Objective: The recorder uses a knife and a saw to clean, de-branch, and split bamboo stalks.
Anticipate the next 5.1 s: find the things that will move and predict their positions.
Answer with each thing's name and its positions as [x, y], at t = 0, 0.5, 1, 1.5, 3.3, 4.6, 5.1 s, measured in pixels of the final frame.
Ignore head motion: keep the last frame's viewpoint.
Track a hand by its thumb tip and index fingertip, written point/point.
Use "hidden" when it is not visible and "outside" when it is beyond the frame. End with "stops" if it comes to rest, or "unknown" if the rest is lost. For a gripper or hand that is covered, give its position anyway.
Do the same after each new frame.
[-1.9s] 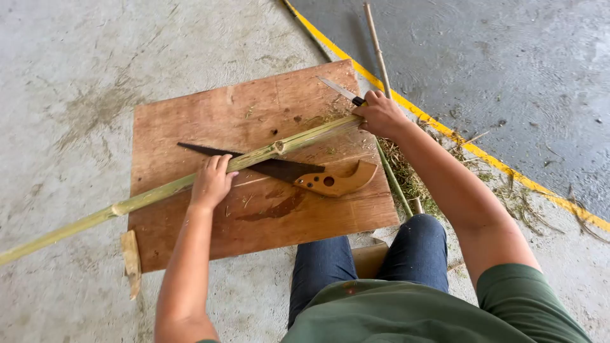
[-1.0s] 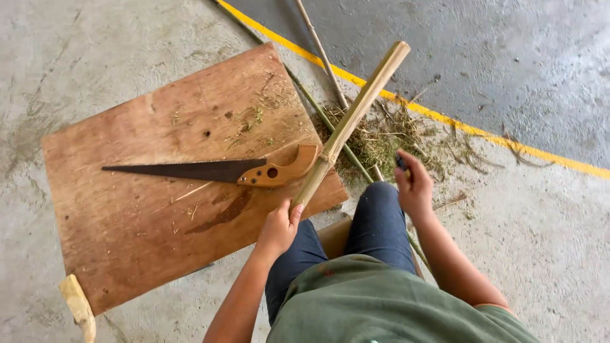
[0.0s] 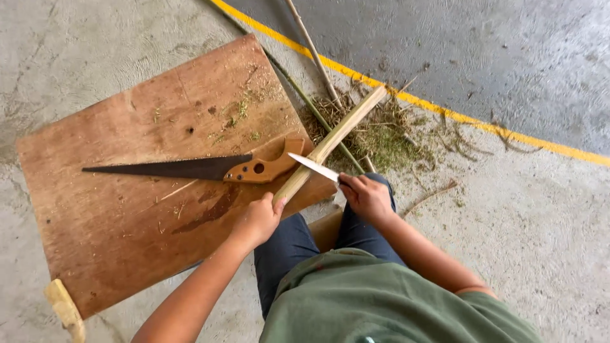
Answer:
long green bamboo pole: [319, 117] [319, 117] [319, 117] [319, 117] [319, 117] [323, 124] [303, 119]
knife with black and yellow handle: [323, 171] [352, 142] [351, 144] [398, 106] hidden [359, 208] [352, 207]
left hand: [283, 201]/[272, 210] [286, 200]/[274, 206] [286, 201]/[274, 208] [285, 203]/[272, 210] [178, 318]/[179, 330] unknown
right hand: [341, 187]/[341, 178] [364, 163]/[365, 162] [369, 157]/[372, 163] [396, 142]/[409, 146] [399, 212]/[405, 218] [354, 229]/[363, 223] [348, 225]/[356, 224]

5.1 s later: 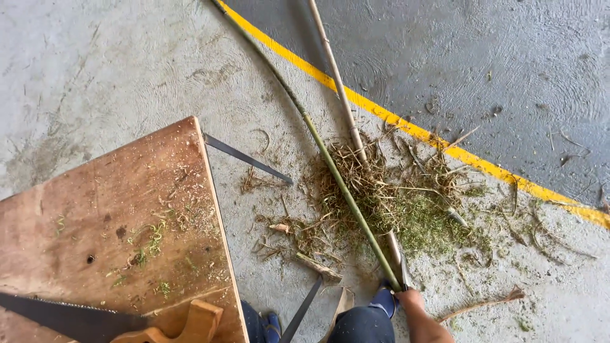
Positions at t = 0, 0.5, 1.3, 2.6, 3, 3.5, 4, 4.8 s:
long green bamboo pole: [334, 170] [344, 159] [592, 16] [259, 227] [247, 163] [176, 182] [207, 190] [251, 213]
knife with black and yellow handle: [403, 268] [402, 267] outside outside outside outside [151, 260] [204, 287]
hand saw with wooden handle: [95, 324] [95, 324] [146, 317] outside outside [70, 332] [52, 321] [52, 321]
right hand: [394, 293]/[406, 290] [397, 289]/[407, 282] outside outside outside outside/[118, 338] [193, 257]/[136, 223] [233, 292]/[211, 270]

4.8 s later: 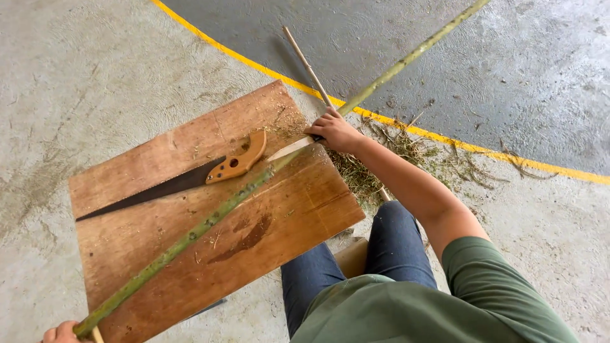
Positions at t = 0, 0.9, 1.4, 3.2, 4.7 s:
long green bamboo pole: [272, 171] [271, 199] [272, 200] [327, 159] [308, 172]
knife with black and yellow handle: [298, 145] [309, 171] [310, 173] [332, 131] [308, 161]
short pale wood piece: [96, 335] outside outside hidden hidden
left hand: [86, 330]/[78, 318] [80, 326]/[56, 321] outside unknown
right hand: [316, 143]/[305, 132] [331, 173]/[319, 162] [328, 178]/[322, 165] [342, 142]/[347, 137] [323, 167]/[322, 155]

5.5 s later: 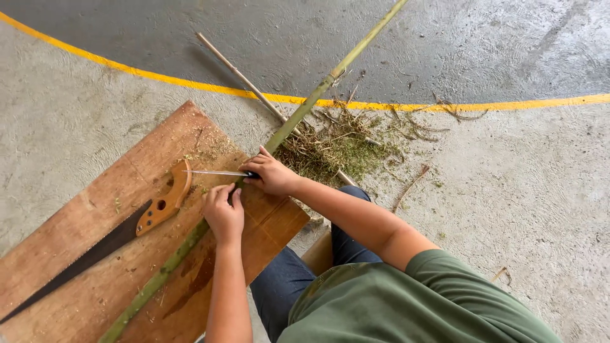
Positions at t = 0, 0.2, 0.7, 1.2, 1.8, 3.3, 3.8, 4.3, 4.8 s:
long green bamboo pole: [244, 177] [245, 184] [259, 165] [260, 165] [261, 164] [265, 170] [261, 173] stops
knife with black and yellow handle: [228, 173] [233, 176] [268, 128] [273, 142] [253, 155] [282, 165] [283, 168] [276, 164] [284, 146]
left hand: [238, 189]/[234, 184] [241, 189]/[237, 185] [240, 189]/[236, 187] [245, 191]/[234, 187] [227, 208]/[220, 199] [261, 178]/[252, 176] stops
right hand: [246, 181]/[241, 168] [249, 184]/[244, 170] [282, 138]/[278, 126] [288, 139]/[280, 128] [274, 155]/[268, 144] [306, 174]/[305, 170] [300, 183]/[300, 175] [293, 182]/[297, 172] [297, 170]/[301, 170]

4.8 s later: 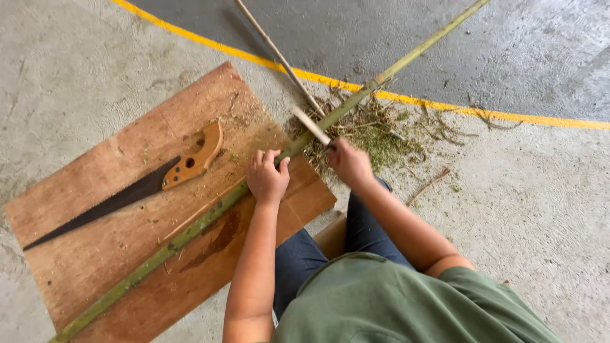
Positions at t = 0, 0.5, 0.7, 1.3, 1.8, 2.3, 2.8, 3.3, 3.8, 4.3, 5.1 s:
knife with black and yellow handle: [316, 131] [332, 121] [318, 145] [336, 136] [310, 150] [347, 120] [332, 129] [362, 113] [323, 124] [311, 134] [333, 118]
right hand: [326, 158]/[330, 158] [339, 145]/[340, 151] [335, 160]/[340, 161] [344, 162]/[347, 163] [330, 161]/[338, 161] [349, 141]/[354, 144] [346, 144]/[348, 149] [373, 119]/[367, 126] [342, 136]/[342, 145] [326, 143]/[332, 151] [343, 129]/[344, 139]

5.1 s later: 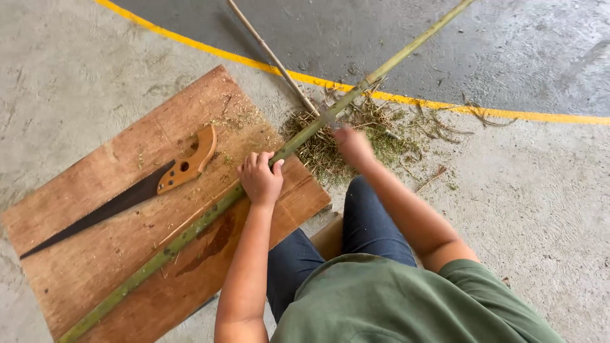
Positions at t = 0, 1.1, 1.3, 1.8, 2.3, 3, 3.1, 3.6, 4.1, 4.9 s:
knife with black and yellow handle: [331, 120] [340, 116] [311, 137] [348, 115] [332, 115] [315, 124] [302, 143] [336, 112] [310, 140] [314, 133]
right hand: [341, 131]/[342, 141] [343, 138]/[349, 146] [325, 148]/[335, 158] [348, 129]/[353, 142] [341, 128]/[348, 139] [331, 134]/[338, 145] [319, 150]/[327, 156] [335, 132]/[340, 145] [323, 145]/[331, 150] [328, 146]/[337, 152]

